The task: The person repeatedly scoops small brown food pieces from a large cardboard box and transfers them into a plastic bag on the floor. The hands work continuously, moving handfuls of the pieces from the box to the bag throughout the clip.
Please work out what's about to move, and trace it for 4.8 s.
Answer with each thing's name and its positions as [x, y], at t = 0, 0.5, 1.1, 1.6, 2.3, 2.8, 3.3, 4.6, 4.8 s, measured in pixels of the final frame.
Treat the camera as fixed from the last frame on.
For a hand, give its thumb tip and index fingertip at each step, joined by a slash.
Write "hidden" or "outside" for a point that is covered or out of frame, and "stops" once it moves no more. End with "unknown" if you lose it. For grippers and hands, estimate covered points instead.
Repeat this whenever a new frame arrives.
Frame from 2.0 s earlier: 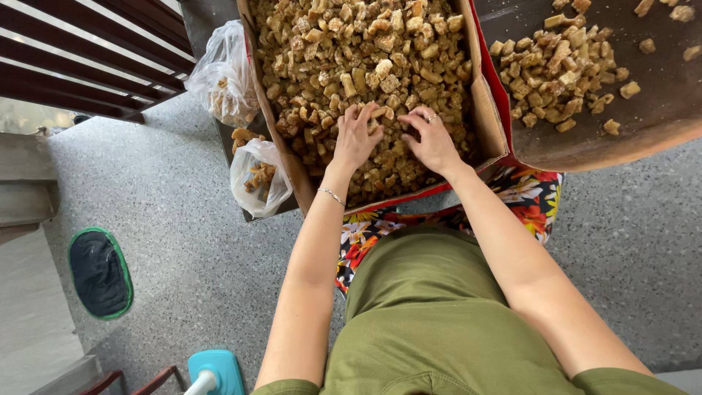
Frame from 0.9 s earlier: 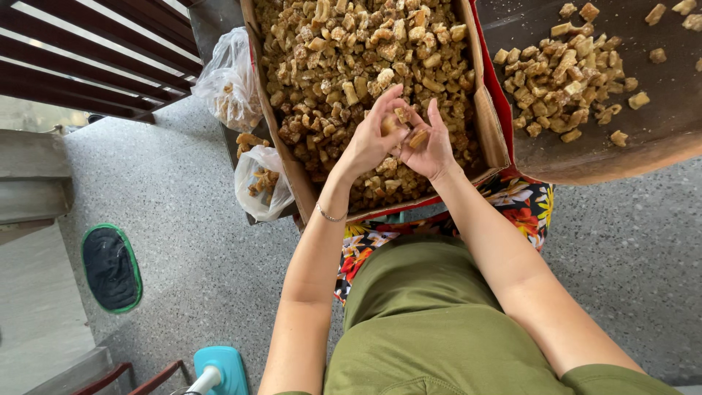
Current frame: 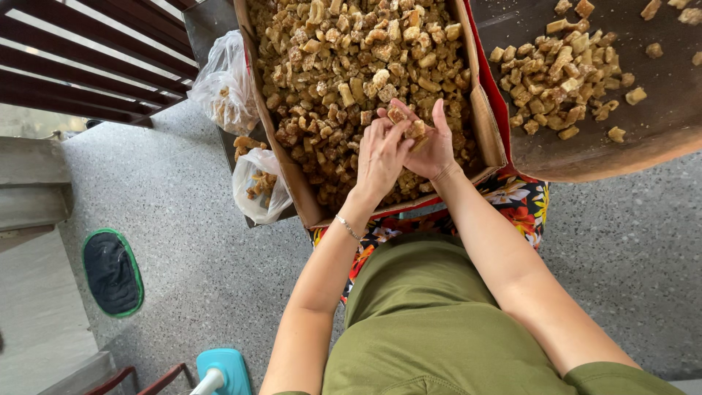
handful of brown food pieces: [411, 125] [415, 127] [422, 124] [408, 136] [404, 142] [393, 145] [419, 112] [423, 116] [425, 115]
left hand: [410, 141]/[404, 123] [374, 117]/[379, 102] [373, 145]/[371, 125] [379, 133]/[387, 105] [394, 140]/[388, 123] [369, 126]/[367, 106] [374, 176]/[356, 137] [351, 151]/[341, 134] [346, 154]/[334, 137]
right hand: [445, 100]/[393, 102] [446, 97]/[410, 97] [444, 101]/[428, 92] [427, 101]/[397, 103] [416, 111]/[390, 115] [409, 113]/[382, 115] [441, 86]/[419, 87] [446, 85]/[422, 88] [447, 84]/[424, 88]

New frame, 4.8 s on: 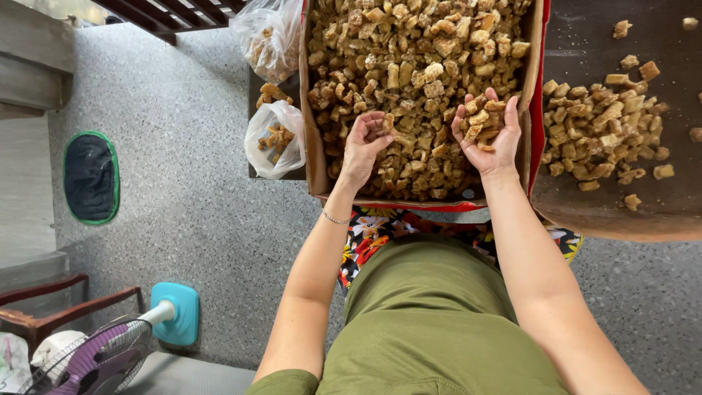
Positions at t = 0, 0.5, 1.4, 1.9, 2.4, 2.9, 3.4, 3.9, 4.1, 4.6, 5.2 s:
handful of brown food pieces: [483, 121] [481, 122] [486, 121] [475, 123] [537, 102] hidden hidden hidden hidden hidden hidden
flat golden food piece: hidden hidden hidden [425, 120] [423, 124] [438, 126] [430, 134] [429, 128] [432, 122] [426, 140] hidden
left hand: [390, 136]/[383, 116] [374, 130]/[384, 119] [360, 114]/[364, 106] [410, 122]/[418, 117] [411, 126]/[417, 120] [427, 126]/[430, 117] [428, 129]/[427, 121] [428, 124]/[428, 118] [429, 120]/[425, 112] [420, 141]/[421, 138] [416, 151]/[422, 144]
right hand: [516, 97]/[492, 94] [515, 99]/[490, 95] [516, 100]/[495, 93] [506, 100]/[484, 93] [581, 81]/[552, 77] [439, 134]/[441, 110] [432, 138]/[428, 132] [437, 131]/[437, 119] [435, 125]/[440, 113] [429, 150]/[427, 149] [440, 161]/[438, 161]

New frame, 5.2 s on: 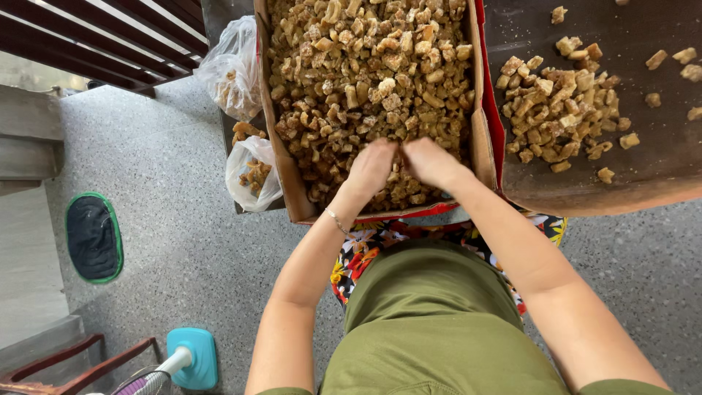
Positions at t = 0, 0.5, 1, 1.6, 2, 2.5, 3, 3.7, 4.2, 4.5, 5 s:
handful of brown food pieces: hidden hidden hidden [408, 131] [416, 130] [422, 130] [423, 131] [409, 140] [424, 134] [418, 139] [416, 140]
left hand: [387, 160]/[392, 152] [396, 94]/[379, 55] [396, 140]/[395, 107] [408, 142]/[404, 103] [413, 105]/[415, 95] [407, 107]/[409, 97] [413, 139]/[417, 134] [400, 125]/[396, 119] [410, 135]/[409, 123] [388, 122]/[395, 97] [378, 120]/[387, 120]
right hand: [413, 165]/[412, 165] [519, 62]/[510, 65] [438, 105]/[438, 95] [441, 107]/[404, 107] [455, 106]/[410, 107] [454, 103]/[411, 101] [452, 102]/[418, 104] [412, 122]/[406, 121] [457, 103]/[416, 106] [442, 105]/[405, 114] [435, 106]/[405, 115]

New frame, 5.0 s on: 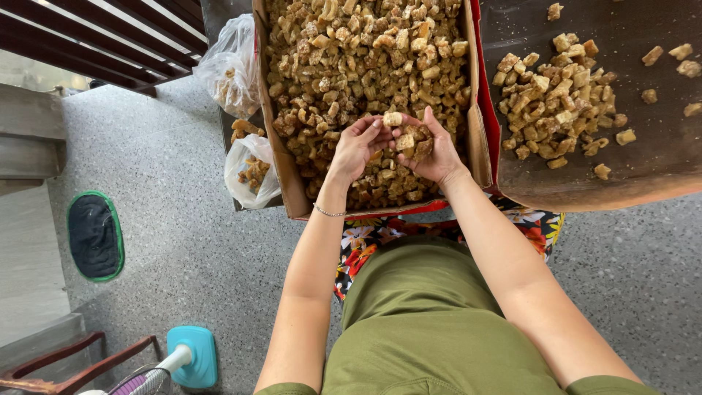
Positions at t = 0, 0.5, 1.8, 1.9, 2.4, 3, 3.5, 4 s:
handful of brown food pieces: [414, 140] [409, 137] [429, 133] [427, 132] [423, 128] [422, 131] stops
left hand: [376, 120]/[385, 121] [369, 124]/[376, 120] [379, 160]/[365, 125] [386, 161]/[369, 124] [392, 141]/[394, 106] [406, 142]/[425, 95] [411, 124]/[411, 96] [391, 123]/[395, 99]
right hand: [432, 106]/[403, 116] [437, 105]/[402, 113] [461, 105]/[429, 106] [465, 105]/[430, 104] [452, 106]/[427, 99] [445, 101]/[418, 102] stops

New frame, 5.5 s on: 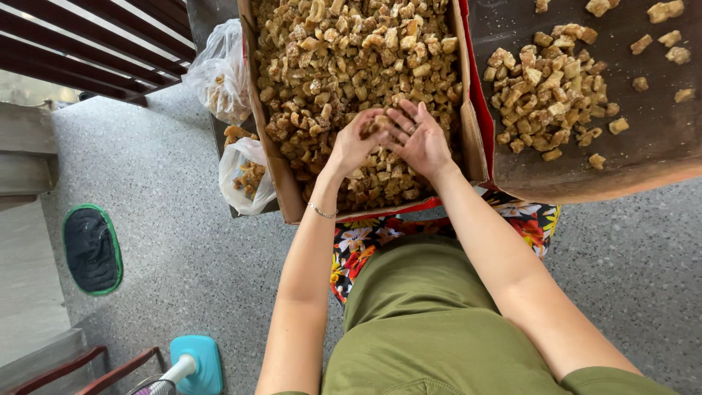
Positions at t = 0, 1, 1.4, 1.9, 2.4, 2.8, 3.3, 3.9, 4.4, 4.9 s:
handful of brown food pieces: [375, 125] [421, 130] [418, 128] [398, 137] [398, 137] [404, 131] [408, 135] [395, 131] [396, 137] [399, 129]
left hand: [384, 134]/[379, 112] [364, 130]/[364, 115] [375, 142]/[369, 122] [377, 129]/[377, 118] [376, 127]/[379, 118] [320, 108]/[313, 87] [335, 135]/[313, 121] [363, 142]/[370, 112] [376, 134]/[380, 99] [356, 143]/[349, 113]
right hand: [424, 106]/[402, 104] [442, 96]/[415, 100] [443, 97]/[416, 99] [405, 113]/[383, 117] [403, 117]/[392, 119] [419, 106]/[398, 106] [421, 108]/[404, 111] [412, 104]/[388, 106] [409, 108]/[379, 110] [407, 110]/[395, 103]

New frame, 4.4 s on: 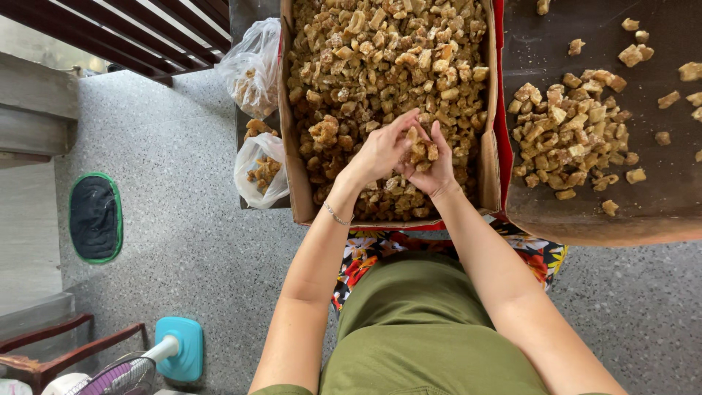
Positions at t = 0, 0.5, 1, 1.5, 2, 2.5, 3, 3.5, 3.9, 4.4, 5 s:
handful of brown food pieces: [421, 149] [425, 142] [423, 146] [422, 143] [417, 149] [421, 146] [414, 147] [416, 148] [473, 126] hidden hidden
left hand: [404, 143]/[413, 110] [378, 150]/[376, 120] [381, 152]/[369, 123] [374, 150]/[374, 127] [379, 139]/[397, 120] [378, 141]/[381, 122] [363, 138]/[369, 124] [373, 149]/[370, 129] [389, 174]/[372, 138] [389, 174]/[370, 142] [397, 163]/[393, 132]
right hand: [439, 123]/[408, 121] [437, 125]/[425, 116] [440, 125]/[420, 119] [441, 125]/[421, 115] [435, 123]/[414, 117] [444, 122]/[419, 118] [441, 122]/[410, 120] [428, 131]/[415, 120] [509, 97]/[480, 94] [595, 60]/[625, 47] [410, 132]/[400, 131]

